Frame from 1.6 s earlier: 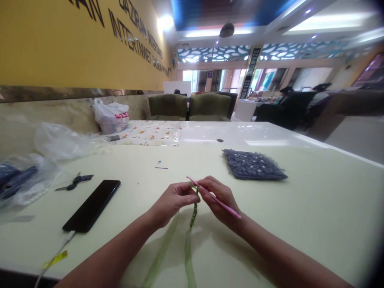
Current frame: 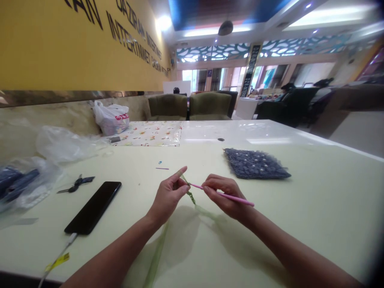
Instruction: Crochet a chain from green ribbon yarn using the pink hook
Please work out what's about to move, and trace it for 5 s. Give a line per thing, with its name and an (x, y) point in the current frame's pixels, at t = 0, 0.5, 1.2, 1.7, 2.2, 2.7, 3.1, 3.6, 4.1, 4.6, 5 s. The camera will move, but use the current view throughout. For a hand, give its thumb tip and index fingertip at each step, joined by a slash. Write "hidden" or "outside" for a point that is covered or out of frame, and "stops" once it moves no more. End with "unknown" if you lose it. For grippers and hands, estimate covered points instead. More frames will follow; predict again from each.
pink crochet hook: (221, 194) (219, 198) (212, 210) (211, 208) (209, 203) (213, 203) (208, 205) (215, 205) (213, 199) (222, 187) (221, 184)
green ribbon yarn chain: (191, 195) (190, 195) (193, 197) (197, 205) (195, 208) (198, 212) (199, 207) (185, 203) (196, 210) (200, 186) (197, 186)
left hand: (191, 186)/(186, 166) (190, 188)/(190, 169) (193, 190)/(190, 170) (195, 189)/(189, 171) (197, 193)/(187, 169) (198, 197)/(195, 174) (198, 190)/(197, 178) (184, 188)/(191, 175) (199, 197)/(206, 189) (199, 194)/(205, 201) (194, 191)/(193, 204)
right hand: (205, 188)/(204, 197) (202, 193)/(198, 198) (197, 197)/(197, 205) (197, 192)/(195, 194) (197, 194)/(195, 194) (199, 193)/(197, 196) (199, 190)/(200, 194) (200, 195)/(199, 200) (199, 191)/(193, 187) (209, 179)/(200, 172) (208, 180)/(204, 183)

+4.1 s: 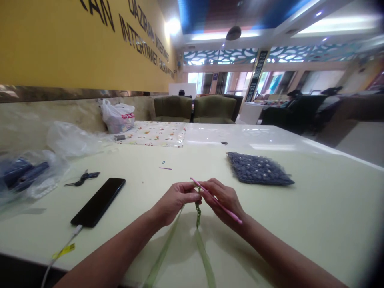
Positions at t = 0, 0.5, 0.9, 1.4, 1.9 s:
pink crochet hook: (216, 201) (225, 189) (224, 187) (225, 187) (218, 194)
green ribbon yarn chain: (199, 210) (204, 187) (201, 187) (201, 183) (197, 199)
left hand: (203, 197)/(209, 190) (203, 195)/(208, 202) (197, 191)/(196, 204) (195, 189)/(197, 191) (111, 195)/(101, 175)
right hand: (203, 191)/(196, 187) (212, 181)/(204, 174) (211, 182)/(207, 184) (212, 182)/(213, 187) (204, 188)/(205, 193)

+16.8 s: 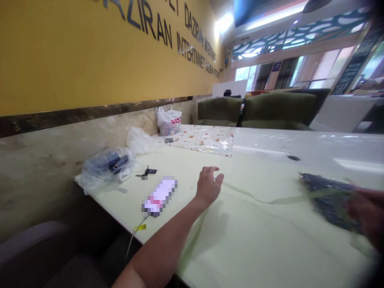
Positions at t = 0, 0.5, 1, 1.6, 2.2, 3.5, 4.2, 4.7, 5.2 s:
pink crochet hook: hidden (294, 241) (294, 244) (291, 244) (300, 242) (303, 238) (324, 226) stops
green ribbon yarn chain: (333, 193) (264, 240) (261, 234) (261, 231) (270, 236) (262, 235) (275, 224) (282, 224) (281, 222)
left hand: (225, 174)/(223, 172) (258, 204)/(261, 192) (263, 206)/(263, 197) (251, 199)/(252, 187) (270, 216)/(279, 224) (276, 224)/(281, 218) (266, 225)/(279, 218) (280, 238)/(285, 239) (284, 242)/(287, 241)

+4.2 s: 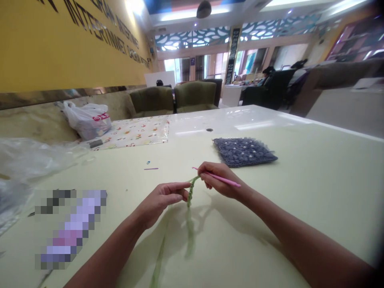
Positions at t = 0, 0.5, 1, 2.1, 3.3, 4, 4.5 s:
pink crochet hook: (217, 177) (217, 175) (216, 175) (217, 177) (215, 181) (213, 184) (212, 185)
left hand: (184, 198)/(193, 185) (194, 202)/(199, 201) (197, 204)/(200, 202) (196, 199)/(198, 200) (195, 195)/(198, 196) (193, 193)/(197, 196) (192, 191)/(195, 196)

